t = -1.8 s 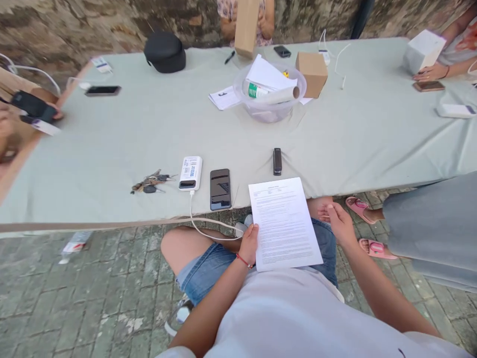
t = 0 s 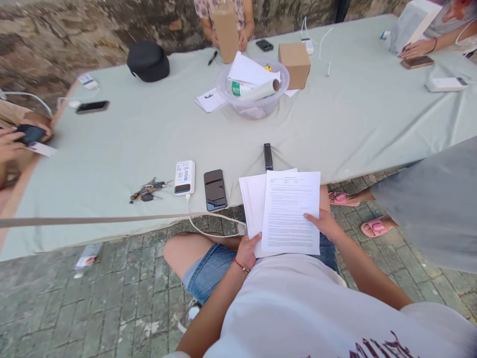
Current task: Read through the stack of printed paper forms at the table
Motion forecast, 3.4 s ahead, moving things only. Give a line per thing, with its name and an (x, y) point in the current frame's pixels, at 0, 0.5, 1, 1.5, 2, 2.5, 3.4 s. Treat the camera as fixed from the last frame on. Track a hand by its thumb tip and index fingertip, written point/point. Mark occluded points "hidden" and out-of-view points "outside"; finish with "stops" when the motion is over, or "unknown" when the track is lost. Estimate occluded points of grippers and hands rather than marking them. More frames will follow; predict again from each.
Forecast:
stack of printed paper forms: (285, 213) (289, 207) (289, 212) (287, 213) (289, 209) (279, 212) (278, 206)
left hand: (263, 233)/(263, 227) (255, 226)/(260, 225) (259, 229)/(261, 226) (255, 226)/(260, 225) (253, 225)/(261, 224) (264, 234)/(264, 225) (268, 228)/(266, 220)
right hand: (302, 214)/(301, 208) (310, 207)/(310, 204) (308, 212)/(308, 207) (301, 214)/(301, 211) (309, 209)/(307, 206) (298, 212)/(298, 205) (292, 215)/(289, 209)

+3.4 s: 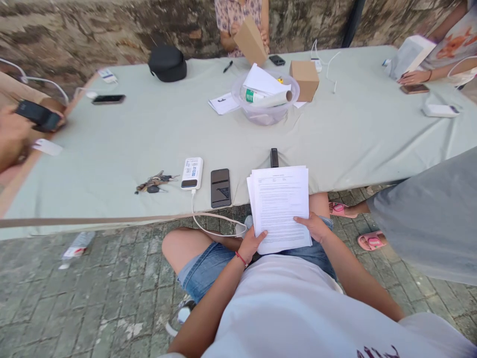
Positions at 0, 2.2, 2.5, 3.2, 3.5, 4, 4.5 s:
left hand: (269, 229)/(267, 222) (262, 203)/(269, 203) (264, 209)/(270, 211) (265, 211)/(271, 213) (266, 213)/(272, 216) (269, 215)/(274, 218) (266, 212)/(272, 220)
right hand: (293, 218)/(290, 213) (303, 203)/(298, 207) (305, 209)/(301, 213) (305, 198)/(299, 198) (306, 188)/(303, 184) (299, 177)/(291, 172) (294, 183)/(287, 176)

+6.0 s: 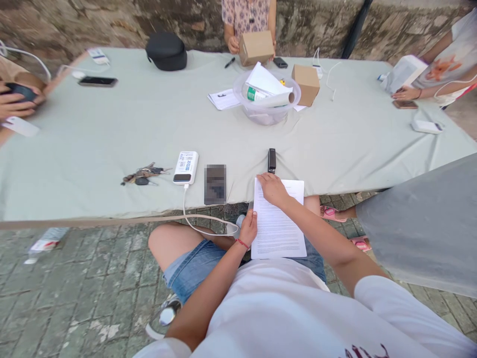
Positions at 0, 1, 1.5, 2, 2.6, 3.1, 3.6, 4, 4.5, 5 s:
stack of printed paper forms: (278, 219) (278, 217) (280, 217) (279, 216) (282, 206) (286, 202) (285, 206) (286, 212) (286, 218) (285, 218)
left hand: (257, 210)/(259, 215) (255, 209)/(258, 215) (256, 208)/(258, 214) (258, 207)/(258, 215) (258, 208)/(258, 215) (264, 213)/(263, 221) (264, 213)/(262, 220) (263, 219)/(261, 226) (264, 225)/(264, 229) (262, 225)/(261, 227)
right hand: (266, 185)/(256, 176) (305, 198)/(301, 193) (302, 201)/(297, 207) (301, 200)/(296, 206) unknown

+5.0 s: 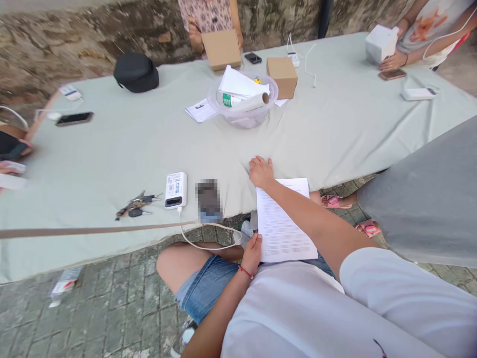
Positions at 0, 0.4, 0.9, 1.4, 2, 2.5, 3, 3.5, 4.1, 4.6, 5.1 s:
stack of printed paper forms: (285, 221) (285, 220) (281, 223) (285, 221) (271, 221) (283, 216) (284, 218) (288, 214) (278, 220) (287, 216) (278, 219)
left hand: (263, 233)/(263, 235) (264, 235)/(266, 236) (260, 239)/(262, 240) (263, 238)/(266, 234) (254, 246)/(257, 244) (253, 238)/(258, 238) (259, 243)/(256, 236) (255, 241)/(256, 236) (253, 241)/(258, 236) (255, 239)/(258, 236) (259, 243)/(262, 237)
right hand: (254, 169)/(248, 166) (253, 169)/(248, 166) (282, 139)/(276, 143) (310, 218)/(304, 218) (285, 217)/(281, 216) (298, 215)/(297, 212) (304, 216)/(302, 212) (306, 215)/(303, 208) (300, 217)/(297, 212) (314, 216)/(311, 211) (304, 217)/(303, 215)

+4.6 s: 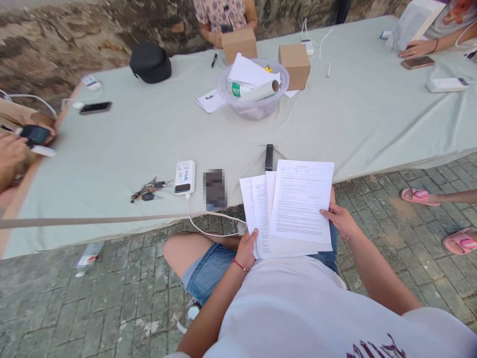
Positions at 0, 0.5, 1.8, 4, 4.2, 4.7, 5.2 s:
stack of printed paper forms: (291, 209) (282, 211) (273, 211) (279, 175) (283, 201) (283, 207) (283, 209)
left hand: (258, 229)/(261, 226) (262, 232)/(265, 228) (271, 239)/(271, 227) (274, 195)/(272, 188) (273, 211)/(273, 210) (259, 209)/(261, 213) unknown
right hand: (319, 210)/(316, 205) (308, 210)/(308, 208) (290, 199)/(288, 195) (308, 171)/(301, 175) (306, 192)/(310, 203) (306, 197)/(304, 202) (306, 201)/(305, 193)

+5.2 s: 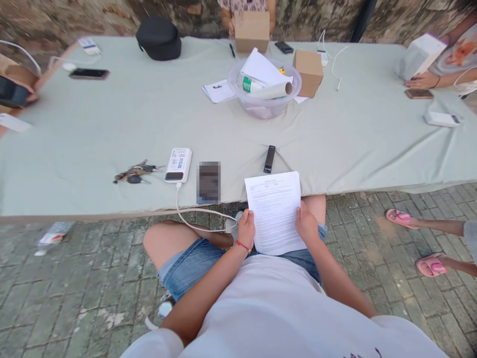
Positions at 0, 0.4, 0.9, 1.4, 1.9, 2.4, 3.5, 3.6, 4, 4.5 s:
right hand: (299, 208)/(299, 200) (298, 205)/(298, 199) (295, 203)/(293, 201) (298, 203)/(295, 201) (295, 194)/(296, 184) (298, 190)/(294, 186) (297, 174)/(293, 168) (297, 173)/(292, 168) (290, 174)/(286, 170) (283, 174)/(280, 173)

